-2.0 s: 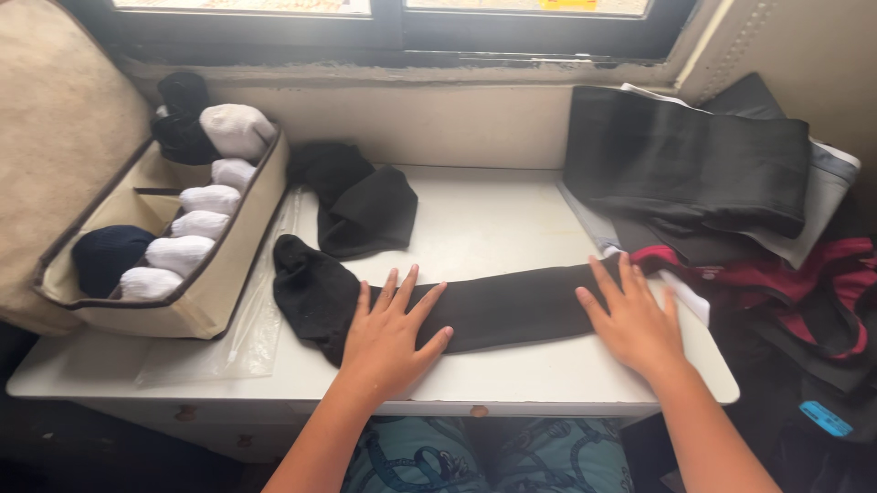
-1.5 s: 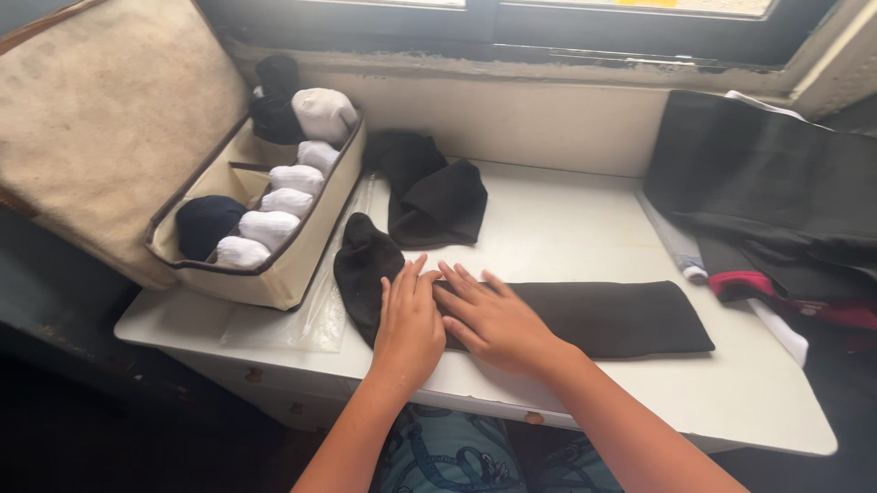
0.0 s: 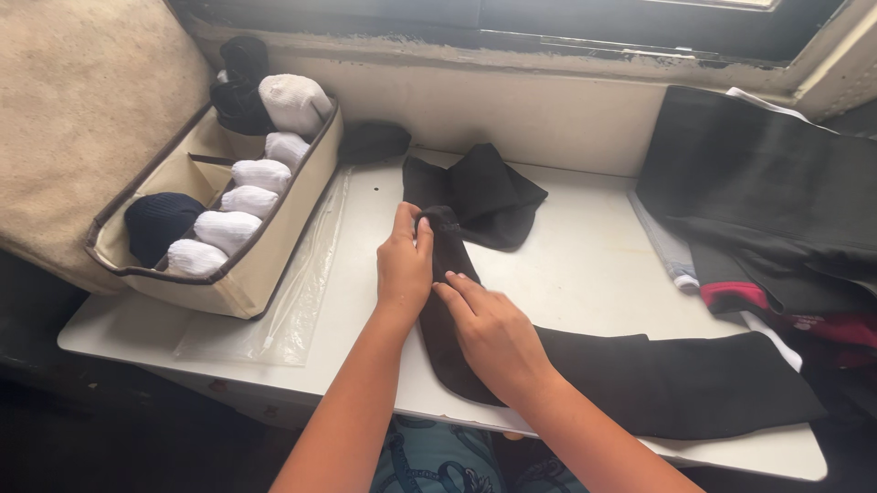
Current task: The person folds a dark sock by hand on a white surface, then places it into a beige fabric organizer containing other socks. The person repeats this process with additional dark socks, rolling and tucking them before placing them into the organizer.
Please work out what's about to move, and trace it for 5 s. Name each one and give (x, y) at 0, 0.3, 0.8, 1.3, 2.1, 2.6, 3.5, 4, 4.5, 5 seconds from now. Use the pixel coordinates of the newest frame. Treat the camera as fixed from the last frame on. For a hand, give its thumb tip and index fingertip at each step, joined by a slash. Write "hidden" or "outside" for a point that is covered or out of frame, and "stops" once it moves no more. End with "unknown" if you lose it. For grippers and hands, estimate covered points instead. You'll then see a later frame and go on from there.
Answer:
long black sock: (582, 373) (583, 370) (573, 359) (507, 347) (490, 350) (563, 354) (526, 319) stops
long black sock: (480, 196) (480, 196) (480, 196) (480, 196) (480, 196) (480, 196) (480, 196) (480, 196) (461, 191) (525, 196)
left hand: (427, 218)/(422, 217) (433, 235)/(415, 212) (417, 234)/(408, 194) (400, 238)/(398, 203) (370, 244)/(386, 210) (419, 257)/(410, 242) (518, 303)/(500, 251) (453, 284)/(415, 225) (418, 249)/(403, 213) (517, 228)/(512, 213)
right hand: (467, 317)/(446, 283) (444, 320)/(442, 273) (425, 327)/(416, 278) (404, 223)/(394, 222) (412, 234)/(394, 213) (418, 316)/(409, 281) (620, 342)/(622, 290) (595, 272)/(595, 245) (485, 174)/(494, 158) (596, 201)/(552, 192)

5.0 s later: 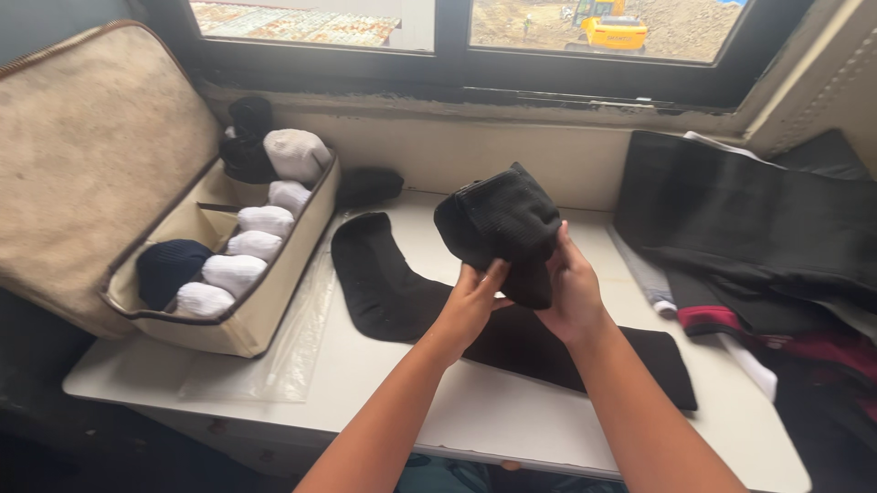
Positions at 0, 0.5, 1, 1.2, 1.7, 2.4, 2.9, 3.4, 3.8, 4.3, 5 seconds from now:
long black sock: (504, 230) (534, 303) (507, 322) (511, 322) (522, 321) (503, 329) (502, 327) (497, 332) (496, 336) (513, 343) (520, 351)
left hand: (497, 259)/(493, 246) (516, 264)/(504, 254) (328, 224)/(332, 224) (358, 236)/(328, 232) (393, 281)/(380, 248) (394, 312)/(370, 268) (397, 314)/(372, 269) (397, 322)/(376, 271) (396, 326)/(374, 271) (388, 344)/(368, 285) (383, 248)/(370, 237)
right hand: (565, 233)/(526, 226) (514, 327)/(556, 232) (591, 322)/(580, 290) (615, 341)/(618, 305) (630, 329)/(622, 306) (668, 328)/(690, 334) (662, 331)/(659, 311) (653, 355)/(680, 327) (609, 328)/(613, 311) (384, 332)/(373, 295) (380, 330)/(371, 320)

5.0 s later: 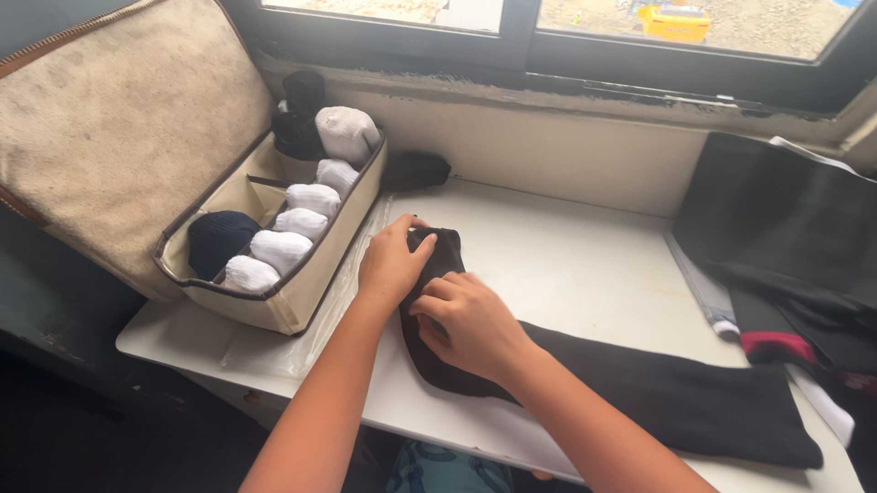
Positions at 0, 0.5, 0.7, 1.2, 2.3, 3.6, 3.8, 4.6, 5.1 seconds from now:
long black sock: (575, 367) (552, 356) (549, 353) (540, 347) (565, 373) (527, 356) stops
left hand: (431, 240)/(418, 227) (433, 214)/(417, 212) (412, 216)/(414, 206) (407, 220)/(401, 221) (436, 234)/(428, 225) (433, 239)/(442, 233) (447, 237)/(443, 236) (447, 245)/(441, 240) (448, 245)/(446, 237)
right hand: (427, 329)/(418, 317) (406, 311)/(409, 262) (406, 309)/(408, 262) (423, 267)/(420, 228) (433, 325)/(432, 276) (481, 242)/(474, 238) (480, 240)/(477, 237) (474, 247)/(464, 240) (476, 247)/(464, 243)

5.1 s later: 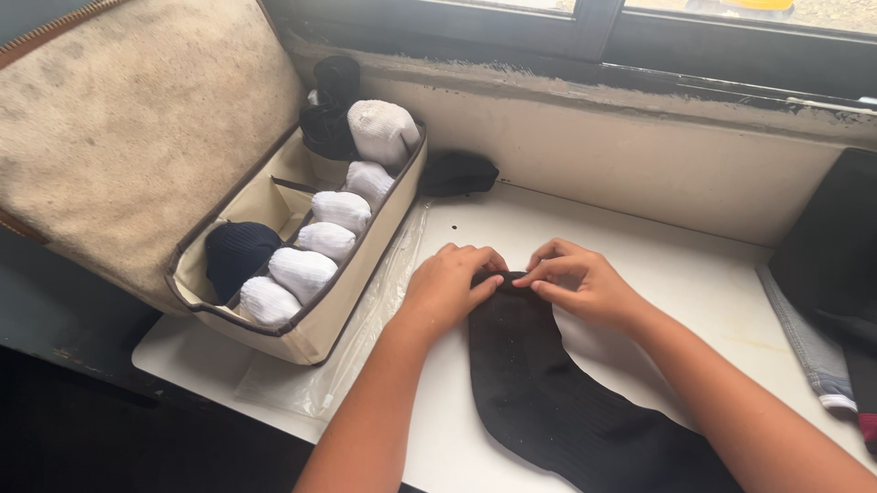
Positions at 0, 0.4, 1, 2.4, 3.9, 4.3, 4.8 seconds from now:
long black sock: (589, 431) (590, 420) (602, 412) (613, 404) (608, 393) (654, 390) (588, 459)
left hand: (500, 284)/(498, 272) (499, 294)/(502, 274) (498, 299)/(495, 281) (513, 300)/(511, 280) (520, 322)/(513, 296) (518, 300)/(528, 278) (539, 301)/(549, 294)
right hand: (534, 289)/(519, 282) (529, 293)/(520, 274) (535, 291)/(527, 282) (547, 294)/(533, 280) (560, 312)/(552, 302) (556, 382)/(552, 323) (541, 351)/(550, 310)

